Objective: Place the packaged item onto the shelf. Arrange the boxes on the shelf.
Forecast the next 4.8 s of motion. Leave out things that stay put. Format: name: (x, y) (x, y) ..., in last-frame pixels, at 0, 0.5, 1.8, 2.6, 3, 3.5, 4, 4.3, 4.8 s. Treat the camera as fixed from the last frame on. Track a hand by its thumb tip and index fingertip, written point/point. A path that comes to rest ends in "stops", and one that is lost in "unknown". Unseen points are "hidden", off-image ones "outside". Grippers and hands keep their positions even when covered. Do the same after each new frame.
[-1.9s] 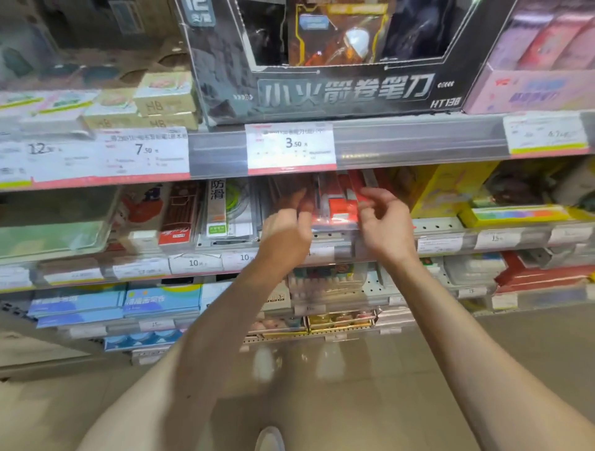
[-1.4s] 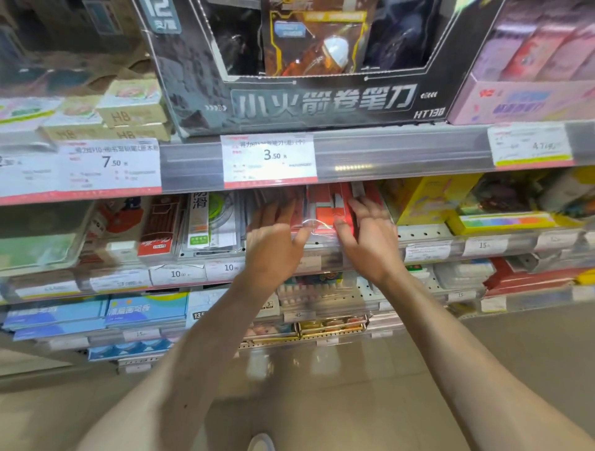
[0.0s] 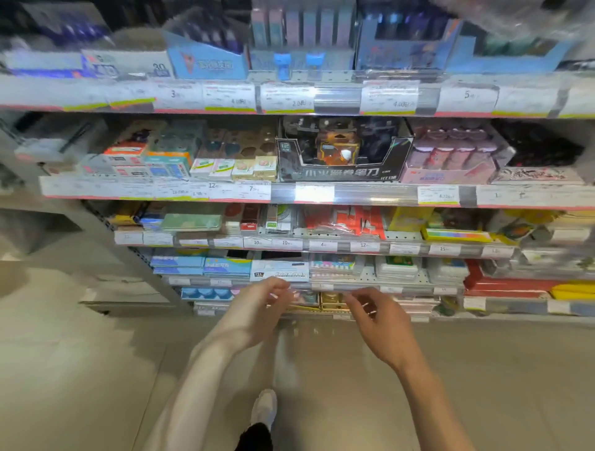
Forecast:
gray pen box: (51, 139) (51, 139) (47, 146) (77, 148) (92, 150) stops
left hand: (290, 293)/(292, 287) (168, 255)/(176, 252) (36, 155)/(51, 161) (56, 153)/(64, 159) (69, 151)/(79, 160) (68, 160)/(62, 147) (71, 158)/(75, 149) (76, 161)/(79, 150) (72, 159)/(81, 153)
right hand: (348, 297)/(349, 298) (253, 282)/(260, 280) (97, 156)/(107, 152) (97, 157)/(104, 154) (97, 158)/(105, 152) (91, 155)/(105, 144) (97, 156)/(108, 149) (99, 157)/(108, 150) (105, 159)/(108, 150)

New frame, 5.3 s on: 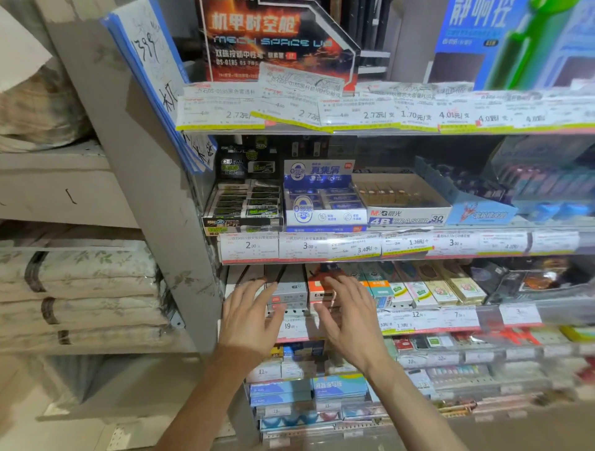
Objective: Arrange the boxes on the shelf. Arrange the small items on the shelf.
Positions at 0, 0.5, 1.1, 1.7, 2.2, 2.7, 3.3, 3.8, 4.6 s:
left hand: (281, 302)/(274, 282) (336, 385)/(326, 357) (500, 372)/(492, 353) (590, 285)/(570, 265) outside outside outside outside outside
right hand: (319, 303)/(327, 280) (381, 400)/(391, 367) (568, 390)/(545, 364) outside outside outside outside outside outside

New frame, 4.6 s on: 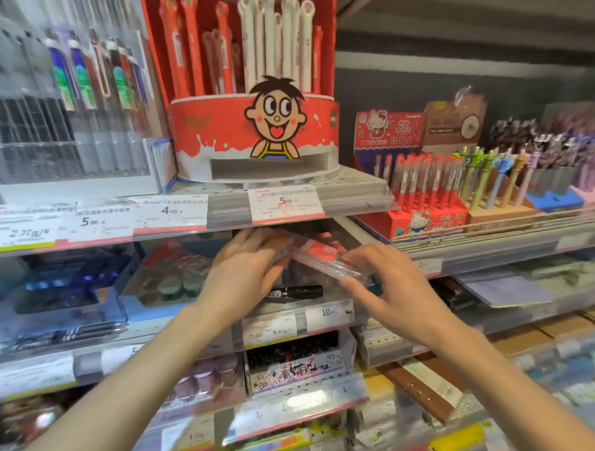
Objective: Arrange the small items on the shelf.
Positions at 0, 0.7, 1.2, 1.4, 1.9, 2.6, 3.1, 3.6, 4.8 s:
clear plastic case with red label: (324, 259) (327, 251) (320, 249) (325, 247) (338, 244) stops
clear plastic case with barcode label: (181, 265) (181, 265) (181, 265) (181, 265) (199, 268) (201, 265) (289, 247) (308, 249) (308, 249)
left hand: (281, 261)/(284, 241) (258, 250)/(269, 241) (230, 252)/(238, 238) (180, 261)/(190, 249) (164, 268)/(176, 248) (150, 263)/(158, 245) (243, 247)/(244, 230) (252, 253)/(261, 241) (224, 324)/(226, 316)
right hand: (343, 280)/(343, 259) (329, 262)/(349, 252) (307, 252)/(319, 237) (248, 261)/(264, 256) (202, 279)/(214, 264) (203, 277)/(209, 261) (297, 265)/(301, 249) (300, 259)/(313, 254) (306, 261)/(312, 256)

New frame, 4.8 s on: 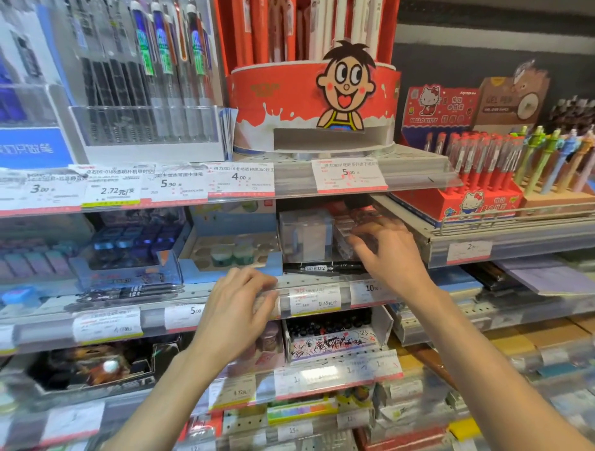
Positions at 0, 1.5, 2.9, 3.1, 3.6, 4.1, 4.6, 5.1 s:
black marker: (324, 268) (352, 347) (321, 332) hidden hidden hidden hidden hidden
left hand: (274, 292)/(275, 285) (296, 332)/(298, 325) (286, 345)/(285, 328) (286, 345)/(285, 327) (287, 346)/(286, 327) (283, 347)/(282, 329) (275, 417)/(265, 391) outside/(192, 432)
right hand: (352, 237)/(356, 233) (373, 330)/(367, 319) (338, 328)/(347, 321) (344, 339)/(347, 318) (344, 330)/(341, 315) (340, 339)/(348, 319) (332, 429)/(334, 393) outside/(272, 425)

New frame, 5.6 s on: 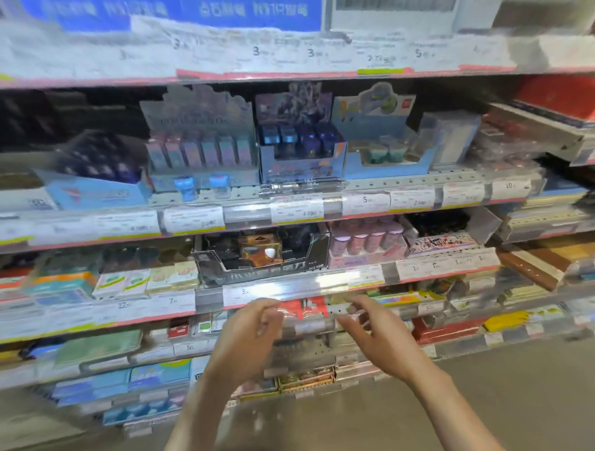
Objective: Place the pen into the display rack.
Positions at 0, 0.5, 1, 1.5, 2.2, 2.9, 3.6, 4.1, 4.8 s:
black gel pen: (302, 189) (302, 189) (302, 189) (297, 184) (300, 183) (301, 156) (188, 20) outside outside
left hand: (277, 313)/(280, 315) (250, 240)/(251, 228) (273, 182)/(267, 180) (275, 180)/(265, 182) (278, 175)/(270, 177) (284, 150)/(283, 152) outside outside outside
right hand: (339, 315)/(341, 294) (335, 239)/(331, 224) (327, 184)/(325, 176) (327, 181)/(327, 180) (325, 186)/(322, 173) (328, 155)/(321, 147) (193, 35)/(200, 18) outside outside

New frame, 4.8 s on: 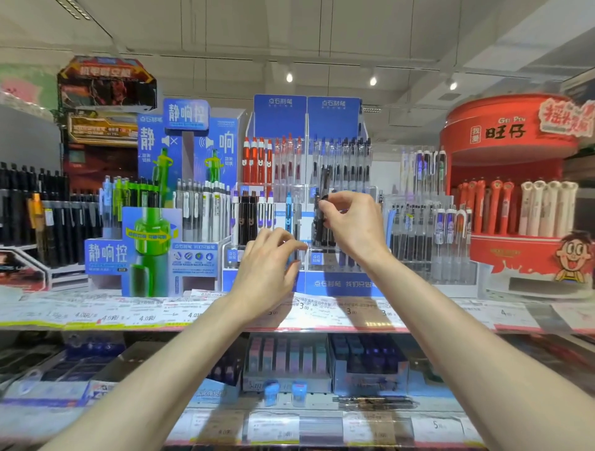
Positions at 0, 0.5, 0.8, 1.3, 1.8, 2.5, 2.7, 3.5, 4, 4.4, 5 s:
black gel pen: (324, 193) (317, 220) stops
clear pen with black grip: (375, 403) (375, 403) (375, 403) (375, 403) (375, 403) (382, 407) (382, 404) (382, 395) (382, 399) (360, 370) (335, 252)
left hand: (301, 259)/(305, 242) (300, 260)/(305, 243) (300, 260)/(304, 242) (307, 319)/(308, 299) outside/(324, 429) (346, 403)/(340, 400) (346, 401)/(343, 413) (356, 396)/(348, 399) (349, 390)/(349, 393) (333, 363)/(331, 364) (318, 241)/(316, 233)
right hand: (322, 197)/(321, 201) (315, 223)/(317, 230) (315, 228)/(319, 226) (343, 292)/(345, 270) outside/(423, 435) (421, 396)/(423, 401) (416, 396)/(419, 412) (411, 382)/(411, 389) (391, 404)/(384, 394) (374, 376)/(366, 369) (347, 260)/(349, 256)

